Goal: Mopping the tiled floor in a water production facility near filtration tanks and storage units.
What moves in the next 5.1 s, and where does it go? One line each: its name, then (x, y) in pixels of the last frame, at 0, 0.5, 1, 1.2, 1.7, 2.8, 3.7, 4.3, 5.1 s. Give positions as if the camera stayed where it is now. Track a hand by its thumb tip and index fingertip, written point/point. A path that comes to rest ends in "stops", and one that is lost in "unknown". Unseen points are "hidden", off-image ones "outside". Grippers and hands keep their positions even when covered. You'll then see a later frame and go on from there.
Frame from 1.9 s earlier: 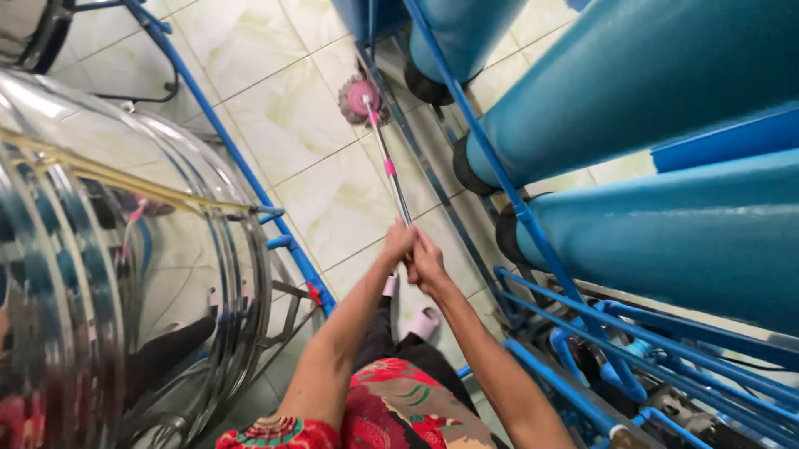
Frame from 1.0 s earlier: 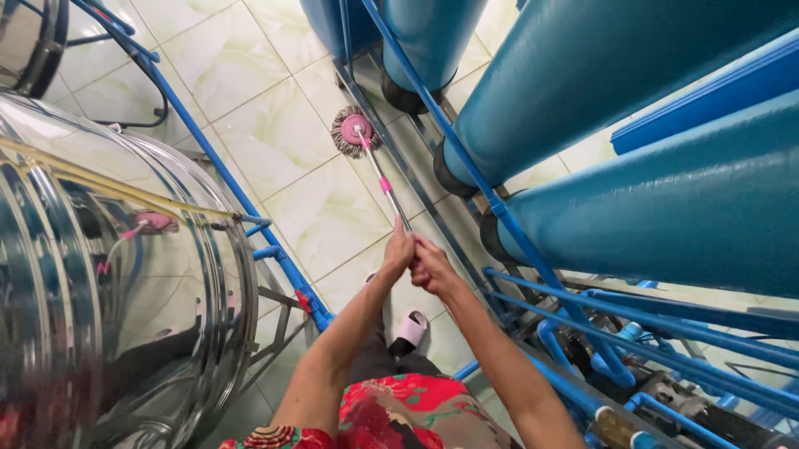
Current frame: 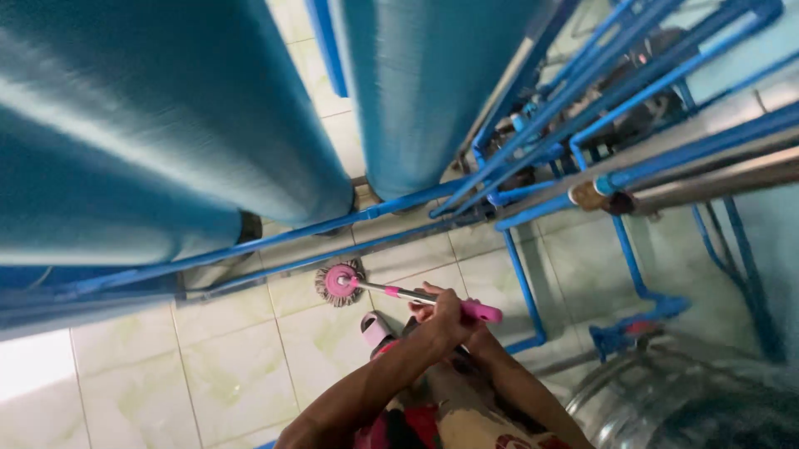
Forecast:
pink spin mop: (392, 291) (455, 293) (398, 293) (392, 294) (440, 279) (375, 340) (441, 359) (456, 361) (327, 429)
left hand: (460, 280)/(470, 285) (506, 322)/(510, 335) (357, 333)/(352, 344) (328, 332)/(318, 335) (391, 323)/(381, 325) (317, 364)/(320, 371) (390, 392)/(390, 386) (401, 385)/(402, 379) outside
right hand: (423, 285)/(413, 305) (448, 310)/(439, 319) (373, 315)/(361, 321) (363, 305)/(352, 309) (417, 296)/(405, 296) (322, 368)/(335, 362) (378, 413)/(372, 410) (395, 405)/(396, 400) outside

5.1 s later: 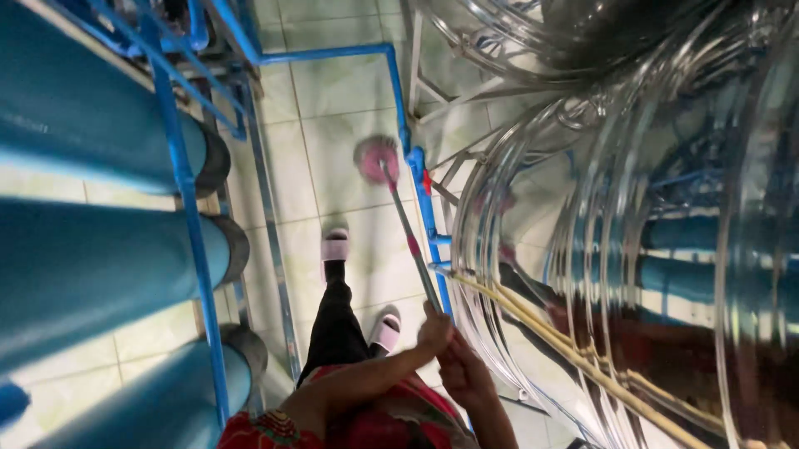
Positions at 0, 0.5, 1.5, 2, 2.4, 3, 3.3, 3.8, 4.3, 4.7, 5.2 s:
pink spin mop: (413, 246) (408, 236) (410, 348) (343, 230) (299, 150) (353, 304) (334, 279) (357, 350) outside (370, 441) (384, 423)
left hand: (448, 319)/(439, 310) (438, 301)/(433, 300) (459, 400)/(447, 377) (386, 294)/(380, 282) (339, 272)/(346, 265) (420, 348)/(416, 342) (388, 315)/(387, 312) (407, 385)/(411, 385) outside outside outside
right hand: (456, 343)/(447, 326) (440, 315)/(434, 314) outside/(460, 426) (394, 278)/(396, 287) (338, 191)/(342, 194) (424, 376)/(412, 366) (390, 339)/(379, 332) (422, 443)/(411, 419) outside outside outside

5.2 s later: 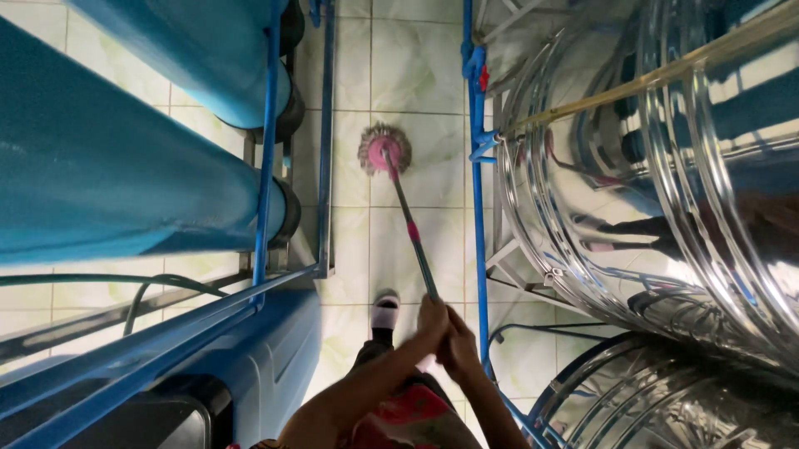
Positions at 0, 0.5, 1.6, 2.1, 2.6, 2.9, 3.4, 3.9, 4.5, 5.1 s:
pink spin mop: (412, 231) (444, 239) (472, 315) outside (396, 353) (390, 358) outside outside outside (546, 332)
left hand: (437, 295)/(434, 298) (465, 313)/(456, 298) (474, 372)/(464, 361) outside (418, 390)/(398, 373) (413, 407)/(401, 380) outside outside outside (520, 379)/(525, 376)
right hand: (448, 322)/(441, 306) (462, 327)/(458, 313) (474, 402)/(470, 394) outside (422, 439)/(417, 423) outside/(413, 432) outside outside outside (526, 374)/(525, 388)

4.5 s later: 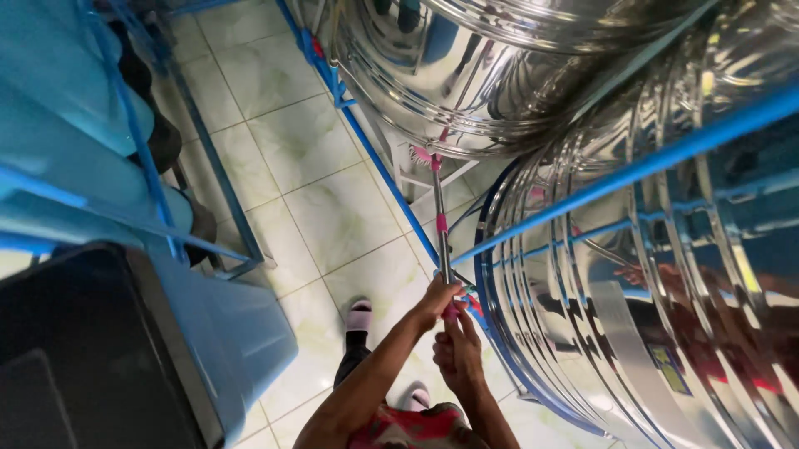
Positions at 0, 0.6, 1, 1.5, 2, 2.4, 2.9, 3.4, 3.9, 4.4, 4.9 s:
pink spin mop: (441, 222) (428, 156) (409, 172) (411, 151) (429, 193) (441, 261) (435, 319) (383, 253) (349, 172) (338, 261) (306, 260)
left hand: (458, 285)/(456, 284) (429, 201)/(431, 196) (424, 236)/(430, 227) (418, 201)/(423, 200) (449, 257)/(446, 258) (470, 331)/(469, 329) (489, 396)/(488, 392) (407, 315)/(410, 315) (366, 226)/(358, 225) (391, 313)/(384, 309) (362, 300)/(369, 302)
right hand: (449, 318)/(447, 306) (434, 198)/(438, 207) (432, 230)/(428, 224) (424, 197)/(423, 196) (439, 268)/(441, 259) (476, 371)/(474, 350) outside/(496, 422) (408, 322)/(408, 314) (363, 224)/(361, 223) (394, 316)/(388, 309) (366, 304)/(360, 292)

